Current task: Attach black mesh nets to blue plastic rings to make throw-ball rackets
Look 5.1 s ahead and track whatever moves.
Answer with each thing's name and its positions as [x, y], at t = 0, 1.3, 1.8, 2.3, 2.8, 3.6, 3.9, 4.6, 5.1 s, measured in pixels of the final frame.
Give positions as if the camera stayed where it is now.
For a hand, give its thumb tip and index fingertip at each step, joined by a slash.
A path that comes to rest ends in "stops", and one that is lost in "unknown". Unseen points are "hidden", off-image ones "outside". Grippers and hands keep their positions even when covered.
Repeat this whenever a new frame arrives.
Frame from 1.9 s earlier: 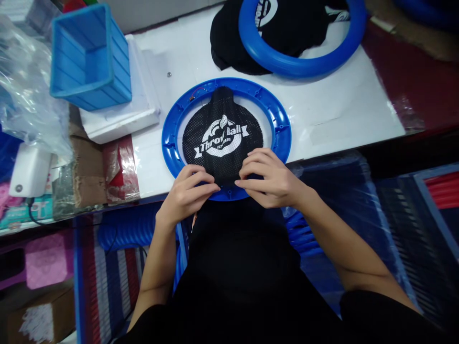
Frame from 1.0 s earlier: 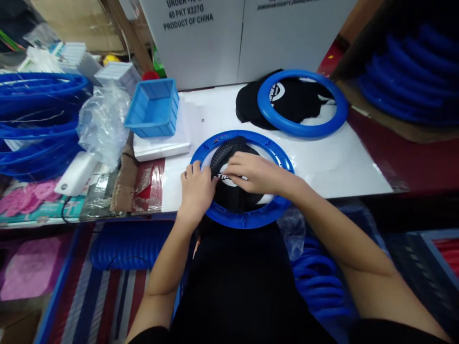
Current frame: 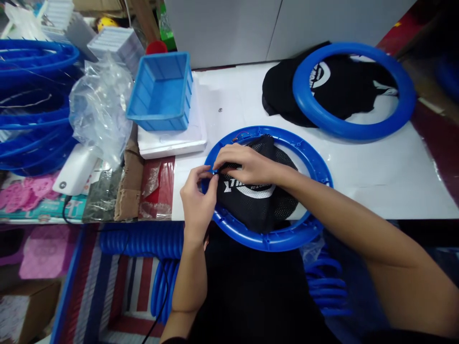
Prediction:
blue plastic ring: [268, 188] [269, 189] [257, 191] [262, 215] stops
black mesh net with logo: [256, 186] [256, 186] [252, 183] [261, 213] [265, 209] stops
left hand: [214, 176]/[211, 168] [206, 176]/[214, 182] [273, 163]/[284, 155] [264, 174]/[268, 169] [272, 157]/[269, 159] [271, 149]/[266, 155] [271, 148]/[267, 154] [271, 151]/[266, 156] [266, 151]/[265, 155]
right hand: [221, 170]/[215, 173] [219, 165]/[217, 164] [294, 186]/[290, 182] [279, 168]/[276, 171] [289, 159]/[287, 155] [291, 156]/[284, 156] stops

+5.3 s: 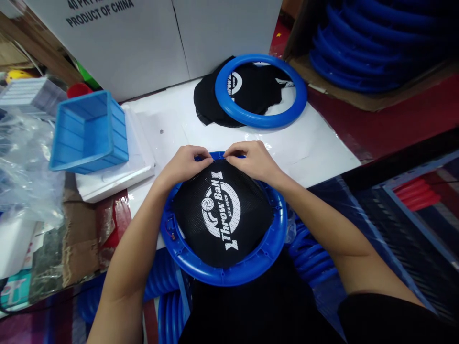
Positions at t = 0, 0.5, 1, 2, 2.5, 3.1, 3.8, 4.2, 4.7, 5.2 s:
blue plastic ring: [223, 218] [223, 217] [233, 222] [230, 222] [229, 219] [228, 219] [230, 220] [231, 221] [235, 228] [234, 227]
black mesh net with logo: [222, 210] [222, 210] [230, 214] [229, 211] [228, 210] [227, 210] [227, 210] [229, 211] [232, 218] [231, 216]
left hand: [213, 160]/[212, 165] [209, 158]/[209, 163] [204, 187]/[193, 180] [199, 171]/[200, 176] [212, 165]/[212, 166] [206, 161]/[208, 166] [201, 166]/[208, 166] [200, 172]/[196, 171] [199, 178]/[197, 181] [193, 180]/[190, 183]
right hand: [231, 158]/[221, 160] [236, 161]/[230, 165] [265, 195]/[263, 196] [218, 159]/[222, 161] [217, 158]/[221, 160] [214, 159]/[218, 161] [215, 159]/[219, 161] [222, 159]/[224, 160] [203, 172]/[204, 177] [203, 170]/[206, 173]

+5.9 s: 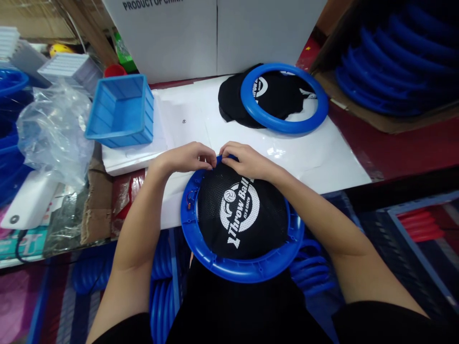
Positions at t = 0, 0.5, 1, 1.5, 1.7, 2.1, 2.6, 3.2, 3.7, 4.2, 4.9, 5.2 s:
blue plastic ring: [242, 218] [247, 216] [237, 209] [233, 201] [237, 201] [241, 202] [239, 201] [239, 202] [236, 196] [235, 198] [231, 204] [231, 206]
black mesh net with logo: [240, 207] [247, 207] [235, 201] [231, 194] [233, 194] [236, 195] [235, 198] [236, 198] [233, 193] [234, 195] [230, 196] [230, 196]
left hand: [209, 168]/[212, 171] [232, 170]/[239, 161] [220, 162]/[205, 164] [222, 162]/[226, 159] [219, 162]/[225, 158] [214, 156]/[216, 151] [206, 158]/[214, 156] [212, 159]/[215, 156] [213, 158]/[211, 154] [211, 159]/[211, 153] [211, 156]/[212, 153] [211, 155]/[212, 153]
right hand: [221, 161]/[223, 165] [267, 184]/[273, 177] [262, 175]/[259, 178] [249, 168]/[247, 167] [252, 171]/[255, 171] [256, 169]/[252, 169] [191, 185]/[190, 189] [193, 186]/[193, 192] [186, 187]/[187, 188] [186, 187]/[187, 187] [188, 188]/[186, 187] [185, 190]/[187, 189]

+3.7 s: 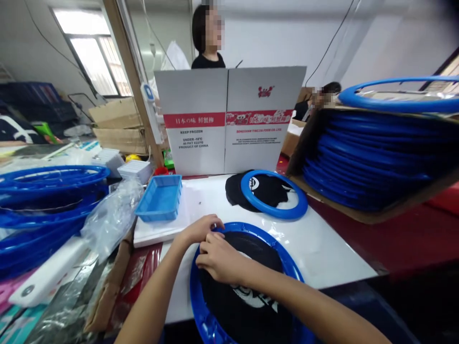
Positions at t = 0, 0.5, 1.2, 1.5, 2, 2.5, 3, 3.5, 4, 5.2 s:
blue plastic ring: [248, 285] [248, 289] [243, 297] [243, 299] [248, 301] [252, 310] [252, 308] [253, 305] stops
black mesh net with logo: [245, 281] [246, 284] [243, 286] [242, 285] [245, 287] [250, 292] [250, 290] [253, 288] stops
left hand: [225, 238]/[223, 234] [223, 239]/[223, 233] [224, 236]/[224, 233] [224, 236]/[224, 233] [228, 239]/[238, 238] [236, 241]/[235, 243] [237, 234]/[235, 240] stops
right hand: [199, 267]/[199, 268] [200, 267]/[200, 268] [201, 269]/[199, 267] [198, 271]/[200, 270] [246, 261]/[242, 256] [270, 250]/[269, 254] [273, 245]/[270, 251] [273, 243]/[266, 248] [272, 243]/[267, 247] [272, 244]/[259, 244]

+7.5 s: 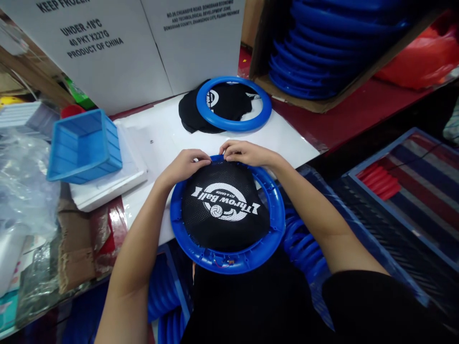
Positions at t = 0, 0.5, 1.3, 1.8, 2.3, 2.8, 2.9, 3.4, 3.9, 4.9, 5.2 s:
blue plastic ring: [227, 213] [228, 215] [223, 220] [220, 217] [213, 200] [215, 192] [215, 194] [222, 212] [224, 214] [225, 208] [226, 209]
black mesh net with logo: [224, 203] [225, 204] [221, 206] [219, 203] [212, 189] [215, 183] [215, 185] [220, 203] [220, 205] [222, 200] [222, 200]
left hand: [209, 161]/[211, 165] [209, 161]/[213, 160] [213, 161]/[212, 167] [210, 161]/[210, 167] [194, 157]/[193, 153] [206, 171]/[208, 165] [212, 176]/[205, 169] [213, 181]/[205, 175] [201, 171]/[196, 173] [201, 163]/[200, 162] [197, 166]/[198, 163]
right hand: [225, 160]/[226, 164] [225, 159]/[223, 165] [213, 160]/[215, 163] [213, 161]/[213, 162] [232, 170]/[228, 166] [247, 175]/[238, 167] [245, 170]/[235, 166] [232, 172]/[226, 172] [231, 167]/[234, 164] [231, 158]/[234, 158] [231, 158]/[233, 156]

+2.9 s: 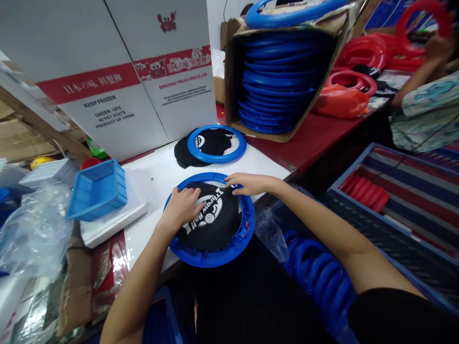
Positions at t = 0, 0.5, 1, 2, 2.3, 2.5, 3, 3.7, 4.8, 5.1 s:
blue plastic ring: [209, 219] [216, 236] [218, 236] [218, 231] stops
black mesh net with logo: [208, 210] [214, 227] [213, 228] [214, 223] [215, 224] [215, 223] [212, 224] [212, 225] [214, 223] [214, 222]
left hand: [204, 202]/[199, 198] [206, 207]/[199, 203] [194, 199]/[191, 201] [194, 192]/[194, 192] [191, 195]/[192, 192] [193, 192]/[193, 190] [194, 190]/[194, 188] [198, 210]/[197, 203] [190, 193]/[191, 196] [191, 194]/[191, 191]
right hand: [233, 194]/[224, 192] [221, 197]/[216, 198] [219, 193]/[222, 191] [218, 185]/[221, 185] [218, 185]/[221, 184] [217, 186]/[218, 181] [219, 185]/[217, 184] [216, 198]/[205, 196] [211, 185]/[214, 186] [212, 186]/[216, 186]

